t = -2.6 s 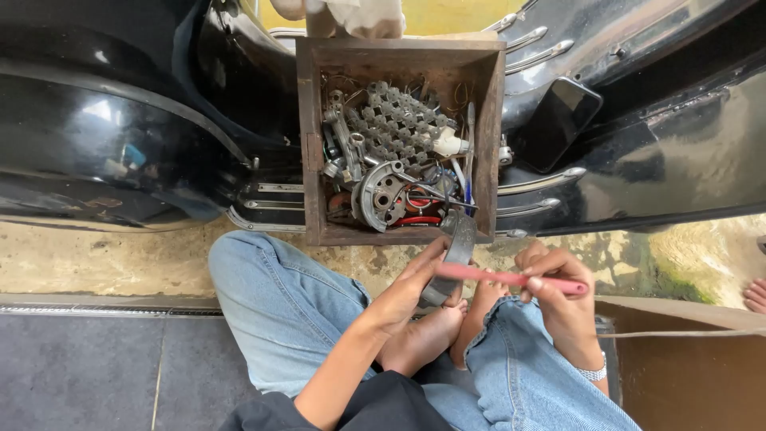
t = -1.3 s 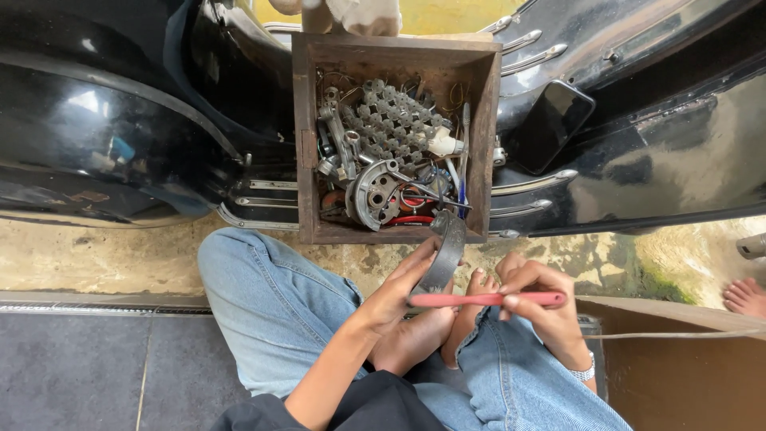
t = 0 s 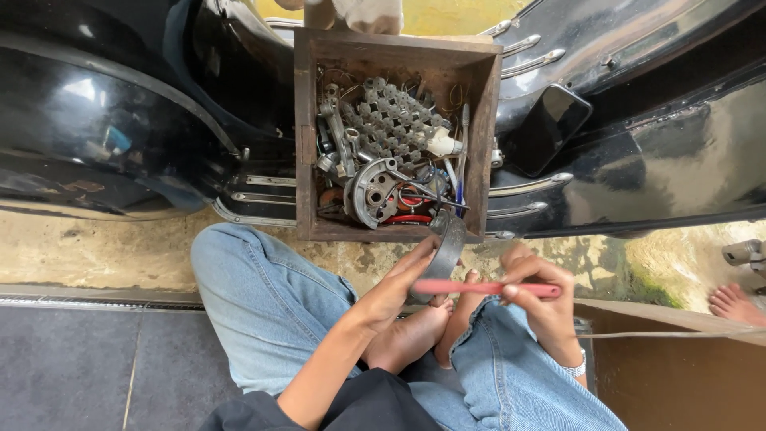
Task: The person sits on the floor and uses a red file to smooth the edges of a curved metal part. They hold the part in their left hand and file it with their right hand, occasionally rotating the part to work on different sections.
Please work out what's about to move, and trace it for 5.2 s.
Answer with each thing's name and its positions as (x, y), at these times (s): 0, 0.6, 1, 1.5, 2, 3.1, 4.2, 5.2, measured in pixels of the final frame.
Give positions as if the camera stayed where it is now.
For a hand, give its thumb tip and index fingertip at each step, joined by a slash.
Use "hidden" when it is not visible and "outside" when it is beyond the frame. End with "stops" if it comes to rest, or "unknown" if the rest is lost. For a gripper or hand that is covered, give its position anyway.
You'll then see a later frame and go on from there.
red-handled brush-like file: (486, 289) (484, 298) (479, 303) (482, 299) (508, 267) (493, 263) (479, 295) (508, 269)
left hand: (428, 258)/(437, 241) (427, 262)/(435, 246) (429, 262)/(438, 245) (429, 261)/(438, 246) (432, 262)/(459, 249) (424, 260)/(430, 241) (430, 264)/(433, 241) (422, 267)/(432, 247)
right hand: (503, 289)/(503, 285) (502, 298)/(503, 294) (498, 303)/(497, 299) (500, 298)/(500, 296) (528, 272)/(531, 270) (508, 270)/(510, 263) (496, 293)/(501, 290) (527, 263)/(530, 273)

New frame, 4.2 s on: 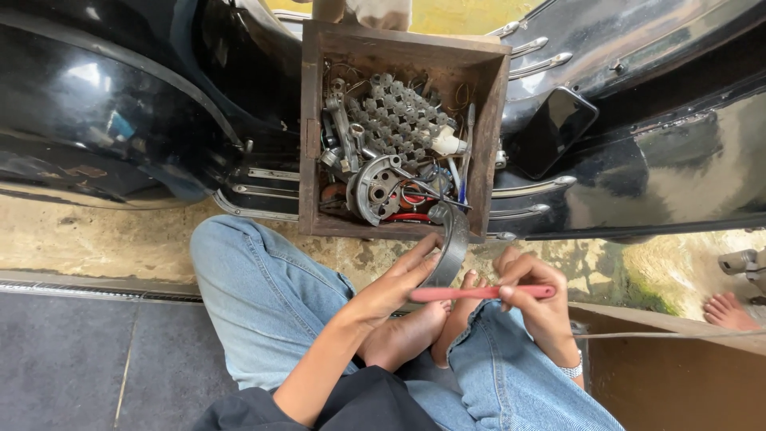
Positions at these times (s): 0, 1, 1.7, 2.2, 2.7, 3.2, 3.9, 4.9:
curved metal brake shoe: (451, 255) (446, 255) (433, 236) (408, 261) (399, 264) (403, 260) (399, 239) (432, 260)
red-handled brush-like file: (481, 293) (511, 268) (493, 271) (501, 271) (483, 266) (507, 179) (515, 160) (486, 270)
left hand: (434, 260)/(436, 238) (425, 263)/(434, 243) (430, 259)/(438, 224) (447, 271)/(442, 264) (434, 253)/(433, 249) (441, 256)/(436, 248) (427, 258)/(421, 239) (439, 281)/(454, 265)
right hand: (498, 292)/(504, 290) (531, 263)/(533, 274) (516, 275)/(516, 274) (538, 274)/(524, 269) (500, 272)/(496, 267) (521, 204)/(527, 190) (523, 167)/(525, 165) (501, 253)/(496, 259)

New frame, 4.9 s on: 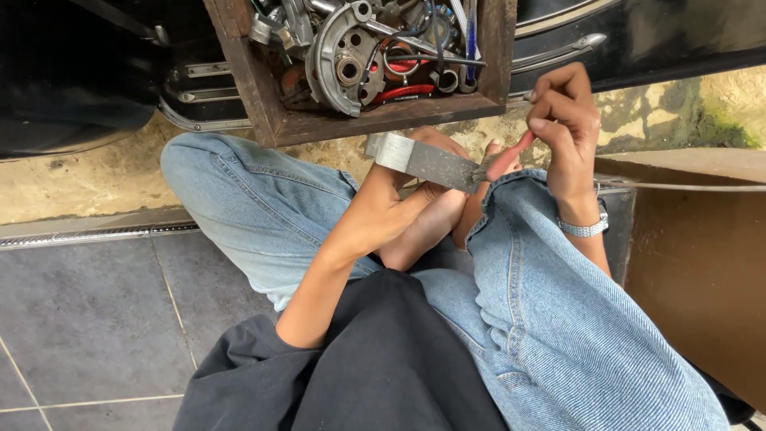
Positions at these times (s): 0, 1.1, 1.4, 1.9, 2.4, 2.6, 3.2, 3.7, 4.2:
curved metal brake shoe: (429, 164) (435, 160) (442, 163) (438, 155) (436, 152) (428, 150) (425, 141) (424, 143) (426, 151)
red-handled brush-like file: (515, 153) (515, 157) (503, 157) (576, 180) (491, 166) (490, 162) (475, 161) (513, 160) (471, 176)
left hand: (442, 190)/(459, 167) (447, 191)/(454, 158) (458, 191)/(458, 187) (449, 174)/(454, 171) (459, 175)/(466, 171) (455, 171)/(459, 165) (445, 161)/(450, 162) (443, 164)/(448, 167) (448, 172)/(447, 168)
right hand: (536, 127)/(530, 135) (536, 126)/(533, 133) (517, 118)/(521, 142) (541, 120)/(537, 158) (483, 131)/(493, 173) (495, 115)/(501, 166) (478, 183)/(479, 197) (512, 183)/(506, 200) (458, 198)/(484, 215)

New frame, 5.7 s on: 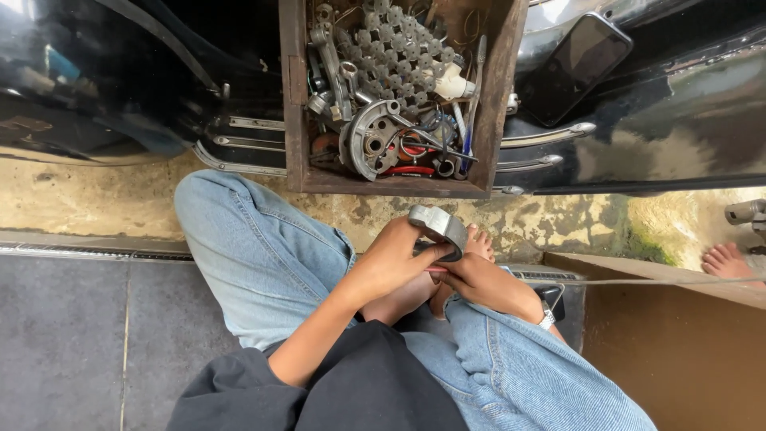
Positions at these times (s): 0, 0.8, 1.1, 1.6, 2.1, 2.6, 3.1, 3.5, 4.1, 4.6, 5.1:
curved metal brake shoe: (443, 225) (422, 216) (409, 205) (402, 199) (405, 200) (405, 195) (407, 196) (407, 195) (401, 194) stops
red-handled brush-like file: (439, 271) (419, 276) (589, 249) (425, 261) (433, 257) (531, 262) (438, 253) (441, 243) (463, 212) (428, 239) (425, 239)
left hand: (457, 247)/(448, 244) (436, 234)/(432, 236) (421, 223)/(419, 228) (420, 222)/(413, 222) (420, 224)/(415, 223) (417, 216)/(417, 215) (419, 219)/(417, 219) (414, 217)/(412, 221) (409, 211)/(406, 215) (415, 218)/(407, 221) (408, 215)/(405, 217)
right hand: (434, 272)/(450, 289) (432, 276)/(426, 280) (505, 252)/(484, 265) (446, 259)/(429, 249) (462, 259)/(436, 259) (467, 245)/(456, 258) (449, 256)/(443, 266) (433, 262)/(439, 273) (456, 234)/(449, 255) (445, 232)/(437, 252) (442, 233)/(452, 250)

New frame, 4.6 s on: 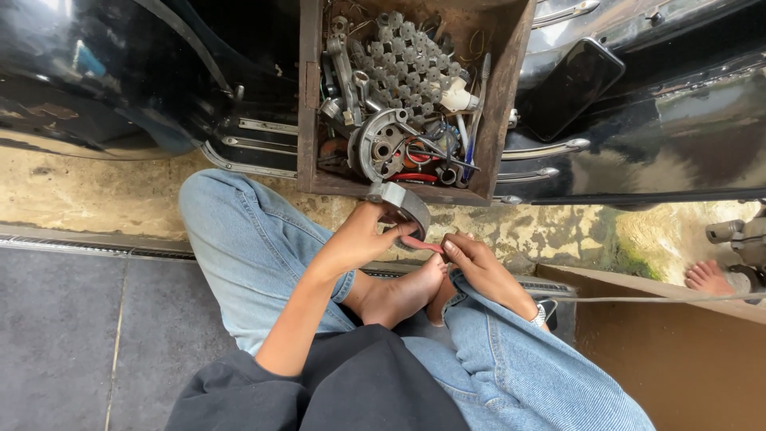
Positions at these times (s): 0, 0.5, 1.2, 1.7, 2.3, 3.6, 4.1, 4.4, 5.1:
curved metal brake shoe: (408, 204) (404, 203) (397, 191) (395, 191) (412, 213) (425, 243) (443, 264) (444, 268) (441, 263)
red-handled brush-like file: (431, 247) (428, 247) (443, 238) (460, 317) (424, 258) (516, 240) (473, 278) (504, 236) (497, 231)
left hand: (422, 225)/(413, 227) (415, 222)/(411, 224) (406, 212)/(401, 207) (406, 207)/(398, 201) (413, 212)/(414, 208) (436, 209)/(424, 254) (439, 241)/(451, 271) (449, 238)/(462, 281) (448, 232)/(459, 277)
right hand: (448, 239)/(439, 259) (445, 241)/(454, 258) (447, 237)/(454, 250) (470, 284)/(451, 287) (444, 250)/(446, 260) (555, 233)/(544, 246) (506, 264)/(499, 261) (541, 241)/(531, 237) (526, 240)/(518, 233)

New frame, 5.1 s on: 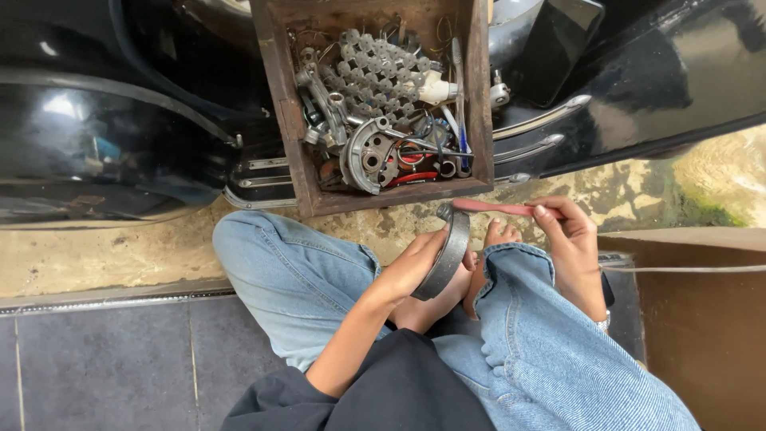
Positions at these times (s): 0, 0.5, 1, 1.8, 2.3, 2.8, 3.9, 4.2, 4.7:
curved metal brake shoe: (450, 254) (443, 253) (441, 252) (440, 250) (436, 250) (436, 248) (421, 246) (428, 254) (422, 244)
red-handled brush-like file: (505, 208) (566, 199) (466, 211) (474, 205) (473, 221) (556, 185) (502, 199) (461, 237) (519, 205)
left hand: (450, 222)/(471, 264) (443, 220)/(468, 260) (443, 222)/(467, 258) (442, 220)/(458, 262) (439, 220)/(458, 259) (437, 217)/(456, 256) (422, 217)/(446, 253) (432, 221)/(453, 253) (424, 218)/(442, 248)
right hand: (538, 210)/(527, 205) (586, 200)/(572, 203) (492, 219)/(490, 248) (495, 234)/(489, 256) (489, 240)/(483, 248) (538, 222)/(517, 243) (507, 233)/(492, 256) (485, 270)/(485, 291) (498, 246)/(483, 265)

